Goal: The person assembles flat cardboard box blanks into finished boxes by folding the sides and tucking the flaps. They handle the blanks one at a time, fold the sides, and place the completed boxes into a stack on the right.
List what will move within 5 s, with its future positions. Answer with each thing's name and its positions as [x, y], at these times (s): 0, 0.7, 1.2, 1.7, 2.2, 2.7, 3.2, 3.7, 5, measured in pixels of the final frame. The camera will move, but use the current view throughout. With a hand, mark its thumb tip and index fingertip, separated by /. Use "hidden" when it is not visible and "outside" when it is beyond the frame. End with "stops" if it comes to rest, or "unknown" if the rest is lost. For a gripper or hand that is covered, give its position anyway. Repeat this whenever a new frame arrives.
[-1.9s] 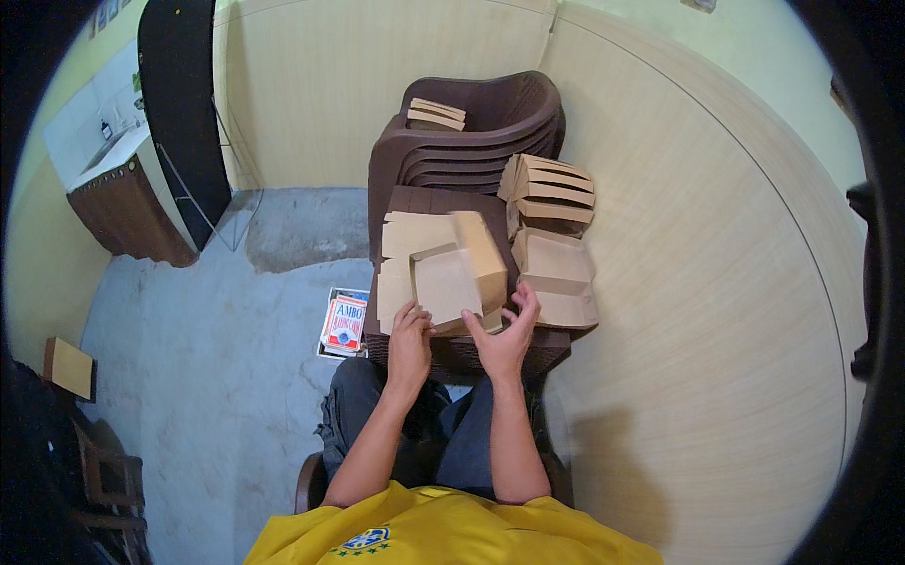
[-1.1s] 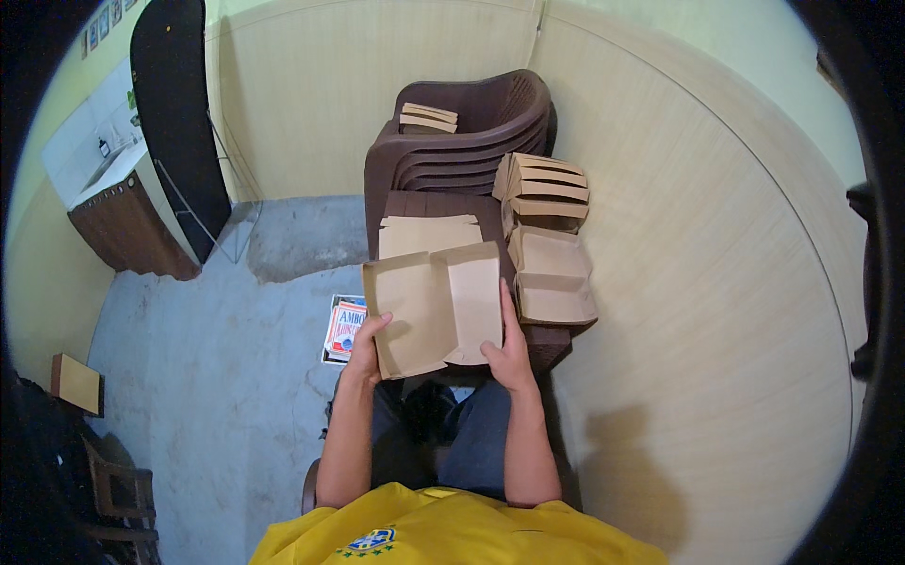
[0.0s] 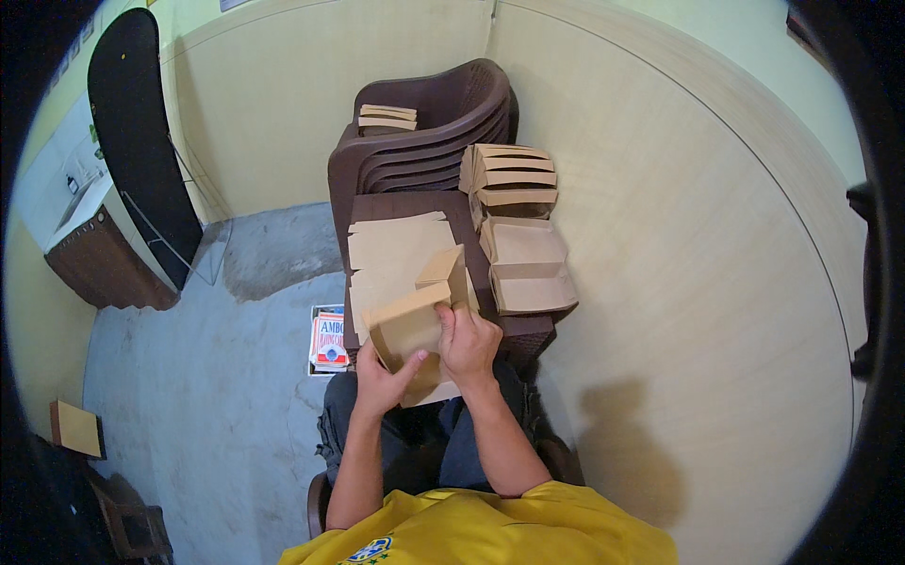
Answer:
folded cardboard clamshell box: [423, 319] [513, 242] [532, 255] stops
flat cardboard box blank: [400, 263] [400, 263] [400, 263] [400, 263] [400, 263] [400, 263] [384, 280] [386, 279] [357, 295]
left hand: [424, 355]/[400, 322] [461, 235]/[447, 218] [507, 232]/[482, 206] [496, 242]/[484, 229] [424, 346]/[418, 327] [414, 344]/[409, 329] [405, 344]/[408, 333] [400, 335]/[402, 320] [433, 339]/[426, 333]
right hand: [436, 305]/[450, 318] [522, 315]/[533, 281] [533, 315]/[529, 306] [516, 320]/[530, 308] [450, 340]/[450, 305] [456, 337]/[445, 321] [445, 341]/[436, 325] [447, 326]/[435, 316] [434, 284]/[451, 267]

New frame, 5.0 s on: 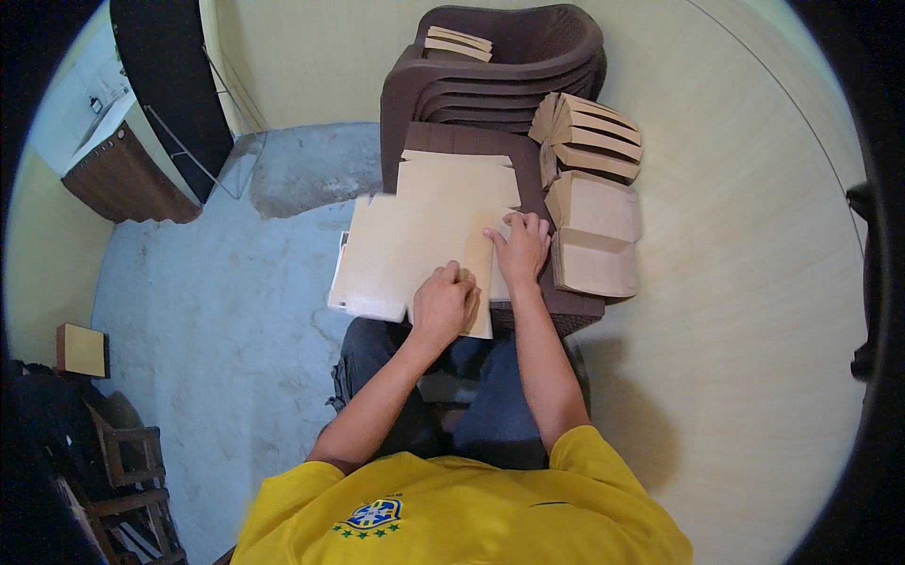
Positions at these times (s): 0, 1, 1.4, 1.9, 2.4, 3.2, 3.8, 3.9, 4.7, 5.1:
flat cardboard box blank: [420, 263] [423, 268] [422, 269] [420, 269] [422, 263] [444, 249] [432, 244] stops
left hand: [476, 298]/[469, 290] [486, 283]/[461, 239] [486, 286]/[452, 233] [478, 274]/[470, 239] [459, 261]/[451, 228] [467, 254]/[467, 230] [388, 204]/[390, 183] [435, 218]/[441, 197] [451, 234]/[454, 208] [451, 235]/[455, 210]
right hand: [486, 235]/[508, 220] [485, 241]/[506, 253] [481, 228]/[502, 231] [489, 279]/[511, 294] [491, 249]/[507, 265] [518, 246]/[508, 233] [407, 305]/[435, 263] [414, 306]/[439, 264] [447, 275]/[477, 237] [447, 243]/[471, 216]

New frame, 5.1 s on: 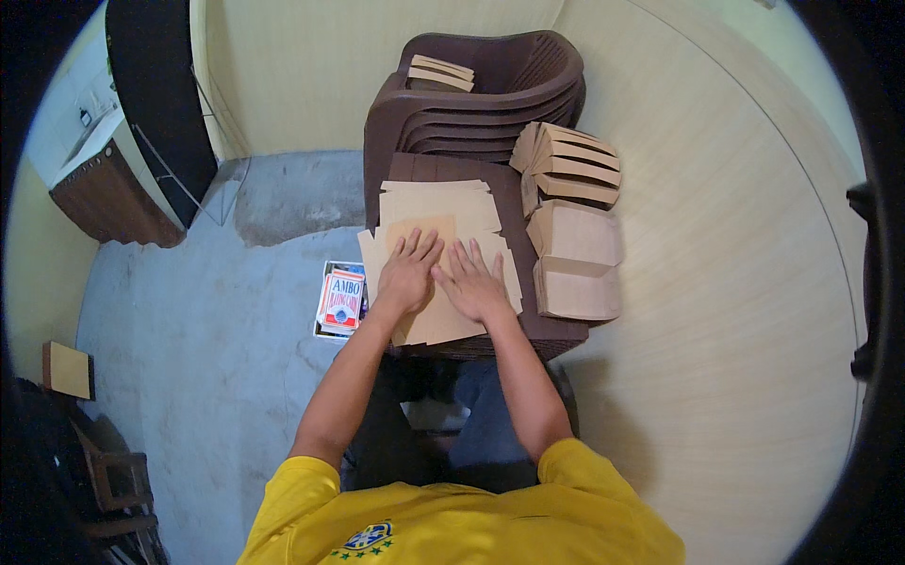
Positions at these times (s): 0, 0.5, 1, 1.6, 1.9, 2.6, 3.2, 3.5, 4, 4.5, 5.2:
flat cardboard box blank: [419, 280] [424, 277] [431, 268] [430, 292] [431, 277] [422, 265] [422, 273] [420, 274] [424, 272] [421, 261] [422, 279]
left hand: [435, 266]/[439, 241] [361, 250]/[355, 236] [341, 337]/[352, 293] [380, 348]/[394, 321] [386, 330]/[387, 312] [383, 287]/[351, 268] [442, 276]/[435, 247] [440, 281]/[436, 250] [440, 280]/[436, 250] [403, 252]/[398, 244] [491, 254]/[490, 249]
right hand: [432, 274]/[455, 246] [433, 352]/[458, 290] [492, 240]/[486, 236] [509, 318]/[473, 296] [504, 321]/[470, 297] [464, 277]/[484, 275] [454, 284]/[466, 260] [434, 329]/[466, 289] [439, 230]/[461, 213] [438, 303]/[461, 266] [492, 245]/[477, 243]

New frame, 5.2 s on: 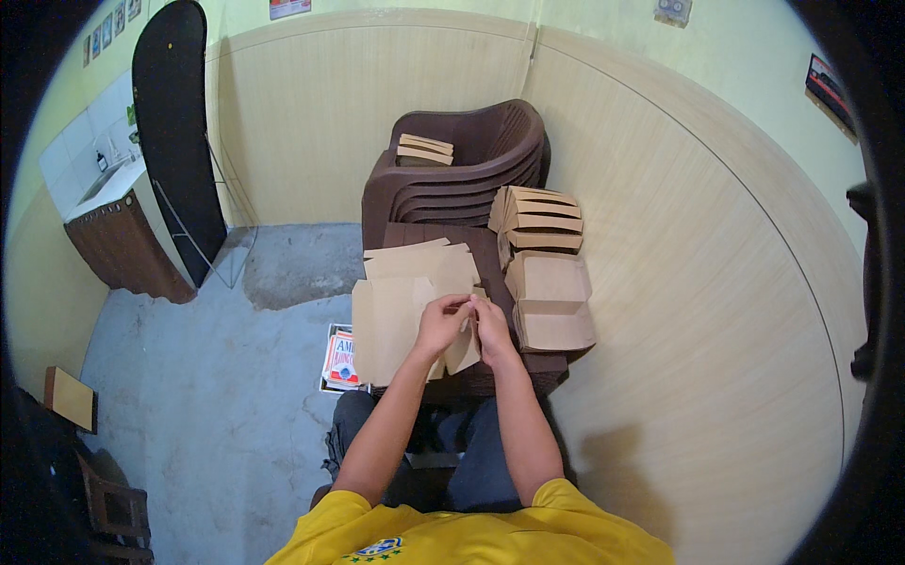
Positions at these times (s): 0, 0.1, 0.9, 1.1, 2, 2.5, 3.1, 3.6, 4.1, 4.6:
flat cardboard box blank: [414, 328] [410, 312] [400, 316] [398, 321] [401, 320] [399, 322] [400, 321] [401, 298] stops
left hand: [471, 302]/[471, 299] [470, 309]/[467, 303] [456, 325]/[460, 297] [456, 321]/[460, 293] [458, 320]/[457, 294] [458, 320]/[456, 295] [444, 317]/[434, 299] [437, 331]/[436, 313] [448, 337]/[448, 310] [447, 335]/[451, 310]
right hand: [473, 294]/[461, 296] [476, 298]/[466, 301] [444, 294]/[468, 279] [430, 297]/[462, 277] [438, 318]/[470, 292] [441, 350]/[474, 322] [453, 332]/[482, 301] [461, 322]/[483, 312] [468, 331]/[474, 315] [470, 328]/[479, 317]

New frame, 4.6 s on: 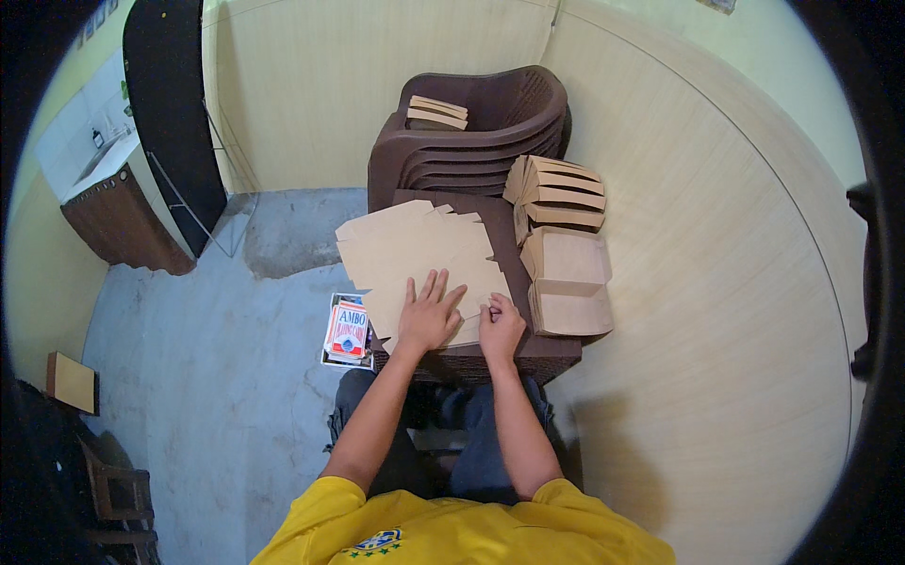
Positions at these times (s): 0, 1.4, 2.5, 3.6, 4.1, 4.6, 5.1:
right hand: [482, 306]/[491, 293] [490, 324]/[497, 306] [462, 346]/[490, 306] [469, 327]/[472, 311] [439, 333]/[471, 301] [429, 311]/[467, 286] [441, 305]/[469, 284]

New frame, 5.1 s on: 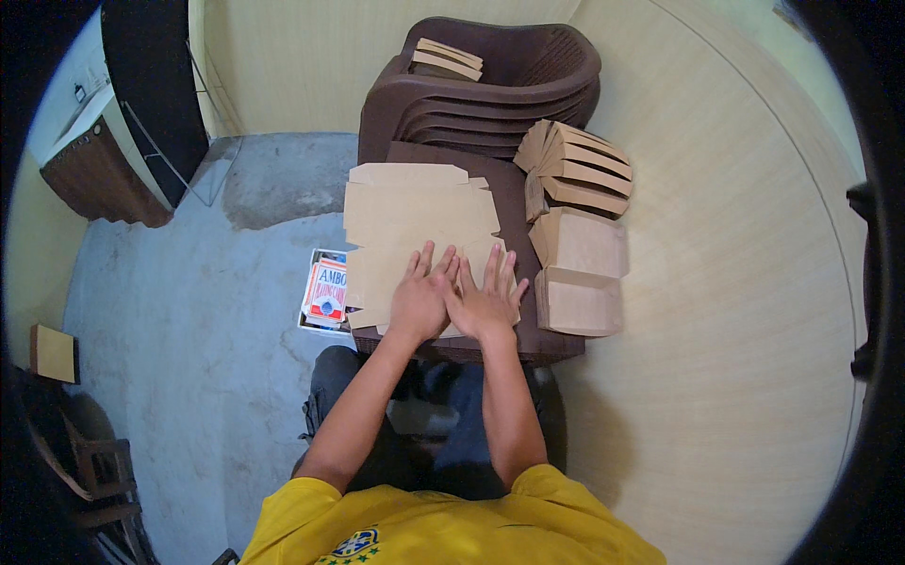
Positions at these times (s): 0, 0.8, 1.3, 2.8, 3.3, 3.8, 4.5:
flat cardboard box blank: [404, 246] [420, 273] stops
left hand: [453, 291]/[455, 257] [450, 301]/[453, 270] [458, 285]/[457, 261] [455, 285]/[456, 260] [458, 284]/[461, 248] [460, 276]/[451, 250] [457, 262]/[446, 218]
right hand: [436, 283]/[469, 259] [477, 254]/[483, 244] [483, 253]/[476, 250] [459, 284]/[469, 261] [482, 248]/[494, 230] [467, 224]/[485, 242] [484, 223]/[483, 216]

